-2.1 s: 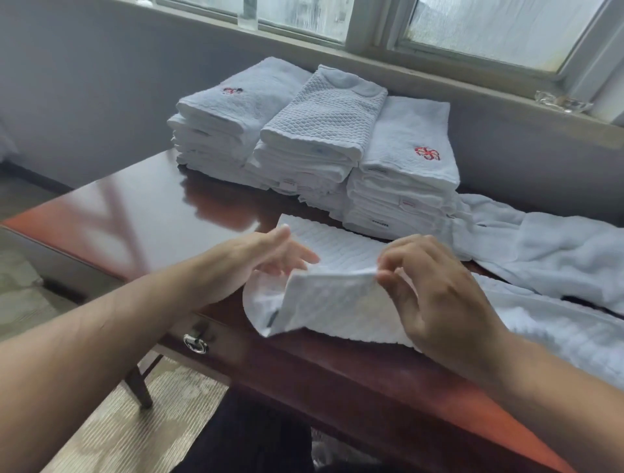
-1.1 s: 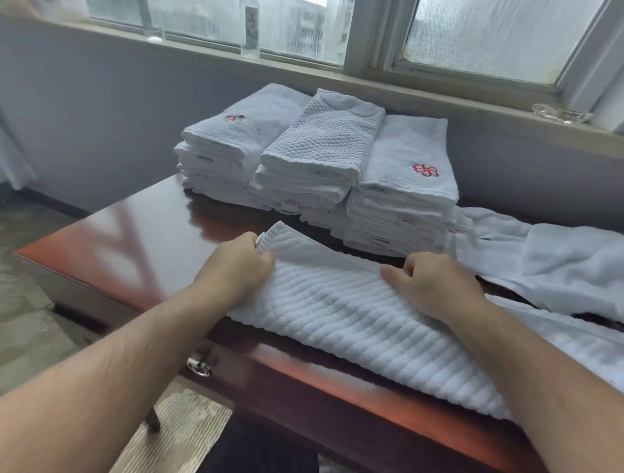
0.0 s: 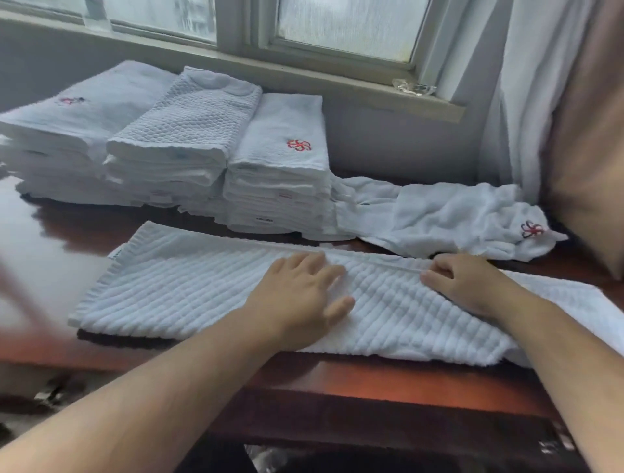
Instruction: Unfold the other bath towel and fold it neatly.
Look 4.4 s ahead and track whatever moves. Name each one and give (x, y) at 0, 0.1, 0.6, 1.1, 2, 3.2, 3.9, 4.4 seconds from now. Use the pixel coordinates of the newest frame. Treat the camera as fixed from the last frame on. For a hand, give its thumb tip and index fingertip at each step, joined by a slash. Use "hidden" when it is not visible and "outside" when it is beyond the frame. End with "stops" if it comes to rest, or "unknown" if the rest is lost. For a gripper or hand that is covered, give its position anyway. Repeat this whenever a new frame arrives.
white quilted towel: (356, 297) (357, 300) (328, 294) (355, 298) (357, 296) (354, 294) (350, 295) (333, 294)
left hand: (350, 295)/(344, 263) (349, 302)/(345, 264) (430, 305)/(431, 271) (477, 330)/(471, 293) (465, 321)/(468, 287) (443, 290)/(465, 270) (445, 289)/(465, 268) (418, 247)/(442, 255)
right hand: (419, 274)/(440, 287) (423, 259)/(438, 270) (484, 257)/(494, 287) (598, 291)/(602, 298) (526, 281)/(534, 280) (613, 335)/(581, 321) outside/(617, 317) (602, 275)/(597, 280)

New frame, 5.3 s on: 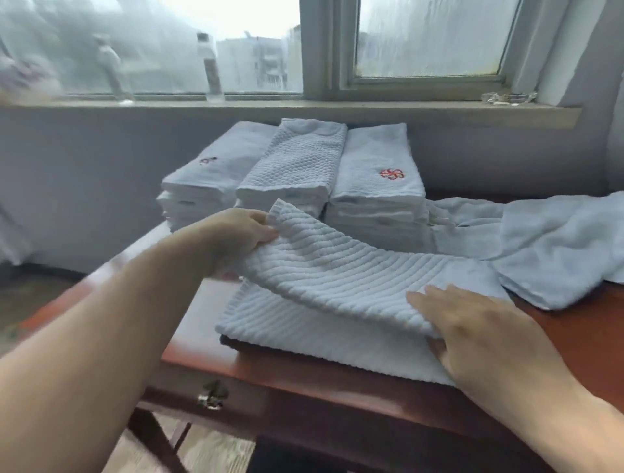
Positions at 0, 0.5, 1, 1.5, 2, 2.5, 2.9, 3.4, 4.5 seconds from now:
white quilted towel: (366, 297) (349, 305) (361, 316) (369, 323) (365, 331) (367, 332) (360, 293) (356, 242) (382, 176)
left hand: (275, 234)/(286, 238) (255, 257)/(243, 239) (336, 287)/(334, 257) (338, 299)/(334, 262) (342, 312)/(332, 272) (333, 303)/(329, 279) (318, 309)/(305, 248) (319, 272)/(317, 259) (347, 149)/(333, 159)
right hand: (446, 348)/(424, 312) (380, 337)/(382, 329) (416, 293)/(424, 264) (477, 291)/(465, 301) (568, 319)/(468, 282) (417, 316)/(435, 307) (417, 280)/(428, 238) (403, 183)/(395, 167) (389, 136)/(397, 150)

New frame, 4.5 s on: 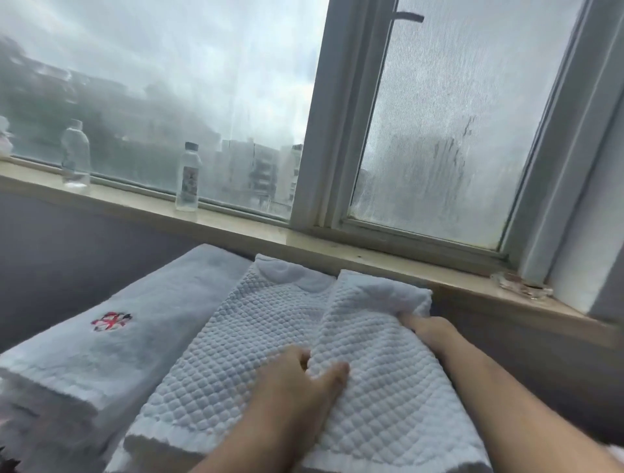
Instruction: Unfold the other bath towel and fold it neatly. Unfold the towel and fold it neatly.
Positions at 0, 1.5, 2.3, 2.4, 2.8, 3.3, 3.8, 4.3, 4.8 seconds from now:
white quilted towel: (385, 380) (358, 344) (328, 324) stops
left hand: (348, 358)/(322, 371) outside/(346, 401) outside outside outside outside outside outside outside
right hand: (393, 314)/(401, 331) outside outside outside outside outside outside outside outside

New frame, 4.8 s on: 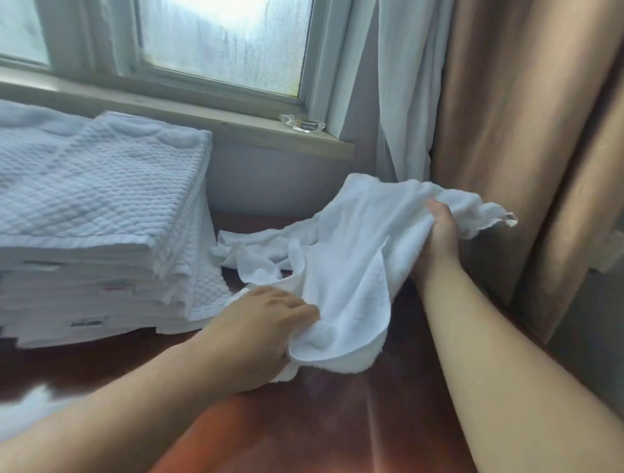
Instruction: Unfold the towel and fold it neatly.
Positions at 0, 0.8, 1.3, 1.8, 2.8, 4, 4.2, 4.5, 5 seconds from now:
white towel with embroidered flower: (361, 258) (349, 344) (333, 371) (318, 368) (307, 389) (313, 409) (313, 405) (321, 410) (293, 437)
left hand: (295, 339)/(315, 327) (278, 453)/(266, 395) (301, 390)/(283, 376) (302, 387)/(266, 317) (285, 382)/(271, 325) (285, 390)/(268, 327) (287, 405)/(267, 334) (280, 438)/(265, 349) (149, 430)/(164, 374)
right hand: (424, 200)/(400, 210) (446, 327)/(457, 309) (431, 300)/(422, 292) (421, 333)/(432, 349) (404, 348)/(425, 321) (400, 357)/(422, 356) (400, 356)/(409, 332) (407, 332)/(420, 328) (275, 329)/(301, 323)

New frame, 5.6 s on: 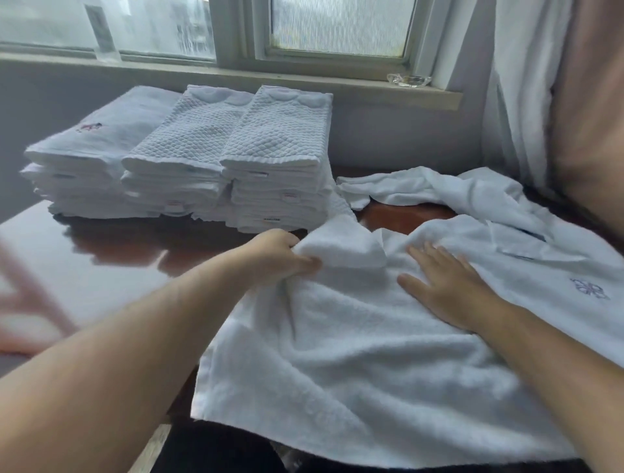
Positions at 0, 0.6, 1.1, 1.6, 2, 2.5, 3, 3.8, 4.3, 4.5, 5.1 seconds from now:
white towel with embroidered flower: (405, 336) (381, 329) (371, 321) (391, 324) (414, 320) (413, 305) (408, 302) (407, 297) (405, 303) (402, 292) (437, 342)
left hand: (321, 262)/(305, 264) (204, 261)/(215, 231) (309, 283)/(276, 240) (425, 276)/(419, 259) (429, 283)/(423, 250) (414, 231)/(404, 241) (388, 223)/(389, 204) (380, 224)/(392, 204) (384, 229)/(390, 207) (385, 201)/(395, 183) (456, 304)/(445, 295)
right hand: (400, 276)/(408, 244) (378, 265)/(385, 239) (379, 271)/(389, 245) (483, 266)/(502, 264) (514, 234)/(537, 233) (481, 236)/(493, 255) (531, 237)/(557, 222) (554, 238)/(542, 219) (533, 228)/(533, 214) (551, 198)/(560, 188) outside

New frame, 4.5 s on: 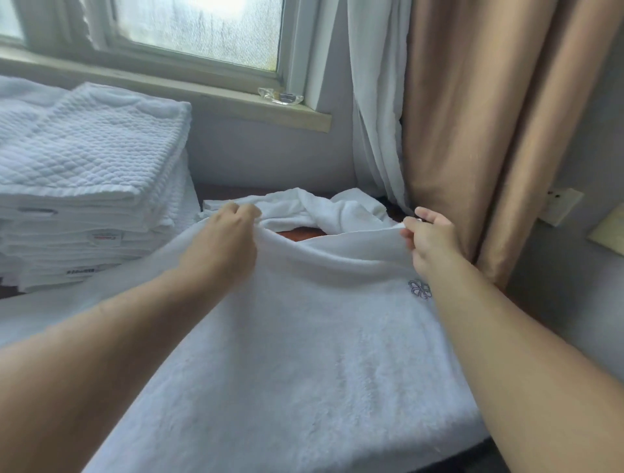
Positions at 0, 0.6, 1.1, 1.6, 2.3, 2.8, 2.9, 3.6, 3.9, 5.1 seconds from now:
white towel with embroidered flower: (273, 336) (309, 393) (302, 407) (302, 409) (265, 418) (240, 422) (239, 413) (196, 391) (197, 398) (222, 400)
left hand: (242, 236)/(255, 213) (317, 357)/(304, 350) (337, 377)/(339, 366) (338, 379)/(341, 372) outside (19, 348)/(5, 352) outside outside outside (291, 336)/(291, 305)
right hand: (405, 223)/(413, 212) (482, 275)/(485, 253) (495, 303)/(481, 279) (395, 288)/(415, 283) (153, 344)/(168, 310) (117, 441)/(119, 431) (97, 445)/(116, 411) (119, 362)/(73, 331) (106, 384)/(96, 390) (370, 322)/(381, 304)

